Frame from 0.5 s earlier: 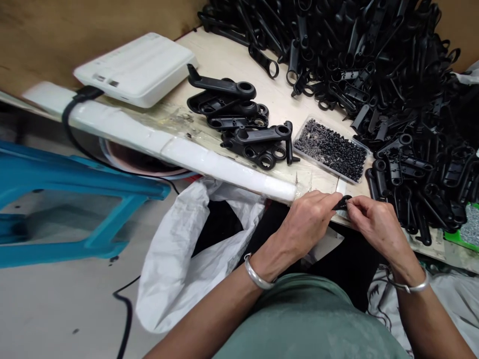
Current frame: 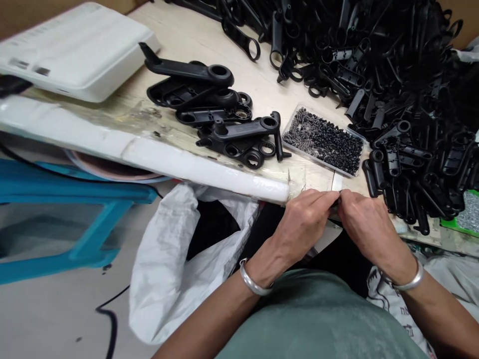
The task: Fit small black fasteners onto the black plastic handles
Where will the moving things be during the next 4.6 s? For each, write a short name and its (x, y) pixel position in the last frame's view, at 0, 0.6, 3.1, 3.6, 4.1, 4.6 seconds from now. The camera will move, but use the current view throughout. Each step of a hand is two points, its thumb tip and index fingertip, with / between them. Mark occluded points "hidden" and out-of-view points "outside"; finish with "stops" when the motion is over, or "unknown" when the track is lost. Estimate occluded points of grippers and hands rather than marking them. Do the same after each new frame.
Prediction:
left hand: (329, 203)/(340, 199) (342, 210)/(349, 204) unknown
right hand: (349, 203)/(343, 208) (360, 205)/(361, 186) outside outside (435, 301)/(419, 284) (346, 227)/(332, 218)

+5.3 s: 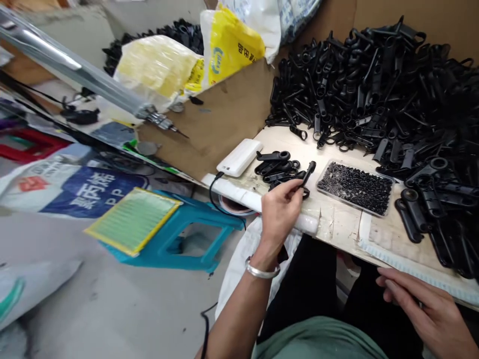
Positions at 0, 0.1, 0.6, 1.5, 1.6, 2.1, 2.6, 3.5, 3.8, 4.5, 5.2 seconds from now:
black plastic handle: (306, 177) (322, 182) (349, 217) (347, 222) stops
left hand: (303, 192)/(308, 185) (308, 203)/(315, 198) (331, 229)/(333, 235) (333, 222)/(339, 223) (334, 222)/(338, 223) (336, 214)/(338, 213) (335, 181)/(338, 187) (333, 183)/(335, 193) (331, 181)/(335, 188) (332, 177)/(335, 183) (339, 182)/(338, 191)
right hand: (392, 289)/(380, 273) (396, 289)/(385, 274) (388, 234)/(379, 222) (378, 226)/(370, 224) (379, 222)/(372, 222) (385, 211)/(377, 212) (367, 200)/(366, 203) (370, 195)/(368, 198) (373, 188)/(371, 195) (374, 198)/(370, 197) (377, 208)/(372, 205)

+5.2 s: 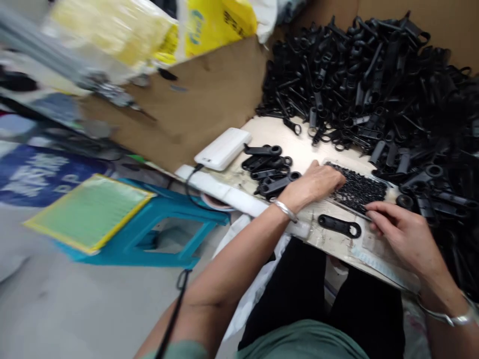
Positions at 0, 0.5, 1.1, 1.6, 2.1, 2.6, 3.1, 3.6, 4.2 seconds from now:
black plastic handle: (339, 226) (339, 226) (339, 226) (339, 226) (339, 226) (339, 226) (339, 226) (339, 226) (352, 237)
small black fastener: hidden hidden hidden hidden (371, 224) (372, 245) (370, 248) hidden hidden
left hand: (336, 185)/(335, 195) (345, 185)/(345, 195) (336, 184)/(337, 193) (336, 185)/(339, 193) (361, 223)/(361, 220) (370, 248)/(366, 243) (365, 248)/(367, 250) (342, 254)/(351, 254) (344, 239)/(343, 241)

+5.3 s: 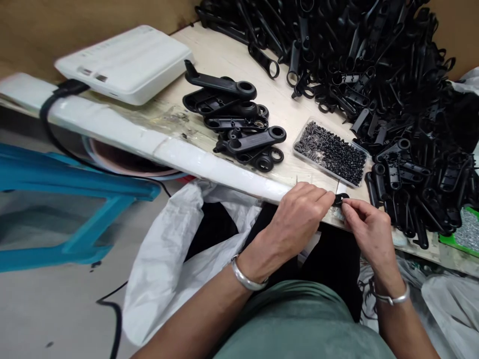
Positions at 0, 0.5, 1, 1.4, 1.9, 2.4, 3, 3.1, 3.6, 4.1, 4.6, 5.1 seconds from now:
black plastic handle: (335, 200) (335, 200) (336, 198) (334, 196) (339, 198) (358, 208) (356, 207) (357, 206) hidden hidden hidden hidden
black plastic handle: (257, 140) (257, 140) (257, 140) (257, 140) (257, 140) (257, 140) (257, 140) (257, 140) (257, 140) (260, 137) (267, 127) (328, 190)
left hand: (328, 205)/(327, 208) (329, 206)/(327, 210) (327, 204)/(327, 212) (325, 204)/(327, 212) (321, 208)/(333, 209) (326, 216)/(349, 216) (321, 216)/(345, 211) (322, 214)/(346, 210) (310, 190)/(325, 182) (255, 145)/(257, 139) (253, 124)/(265, 130) (316, 180)/(315, 191)
right hand: (343, 204)/(339, 203) (343, 202)/(341, 212) (343, 203)/(344, 216) (341, 202)/(341, 214) (362, 203)/(356, 198) (367, 210)/(358, 199) (364, 207)/(353, 194) (362, 207)/(351, 193) (432, 155)/(420, 143) (417, 156)/(408, 154) (379, 165)/(370, 155) (349, 190)/(340, 186)

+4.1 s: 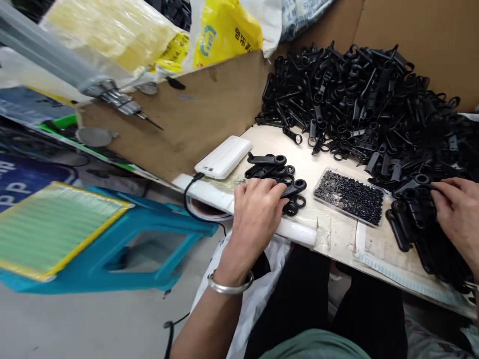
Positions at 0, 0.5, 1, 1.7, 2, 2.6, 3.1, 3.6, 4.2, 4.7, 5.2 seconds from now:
black plastic handle: (288, 189) (293, 185) (349, 229) stops
left hand: (284, 198)/(285, 192) (283, 186)/(290, 187) (334, 221)/(335, 231) (323, 194)/(322, 200) (320, 188)/(320, 196) (336, 194)/(336, 204) (332, 183)/(335, 189) (338, 184)/(341, 190) (340, 183)/(342, 184) (352, 186)/(350, 184) (343, 180)/(341, 185)
right hand: (435, 191)/(429, 187) (388, 206)/(379, 196) (366, 229)/(359, 224) (369, 207)/(365, 206) (363, 206)/(362, 209) (364, 205)/(360, 209) (377, 208)/(374, 210) (372, 208)/(365, 204) (368, 208)/(366, 205) (359, 188)/(360, 186) (347, 189)/(340, 188)

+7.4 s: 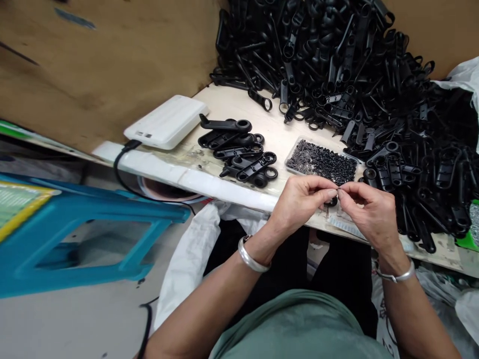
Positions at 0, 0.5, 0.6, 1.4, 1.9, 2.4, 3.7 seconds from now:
left hand: (338, 192)/(340, 191) (310, 201)/(314, 202) (311, 200)/(317, 201) (318, 212)/(323, 205) (319, 211)/(322, 203) (316, 208)/(321, 204) (324, 211)/(322, 219)
right hand: (342, 192)/(338, 195) (347, 206)/(342, 210) (347, 206)/(343, 211) (340, 209)/(337, 213) (337, 206)/(332, 211) (334, 208)/(334, 219) (333, 211)/(342, 219)

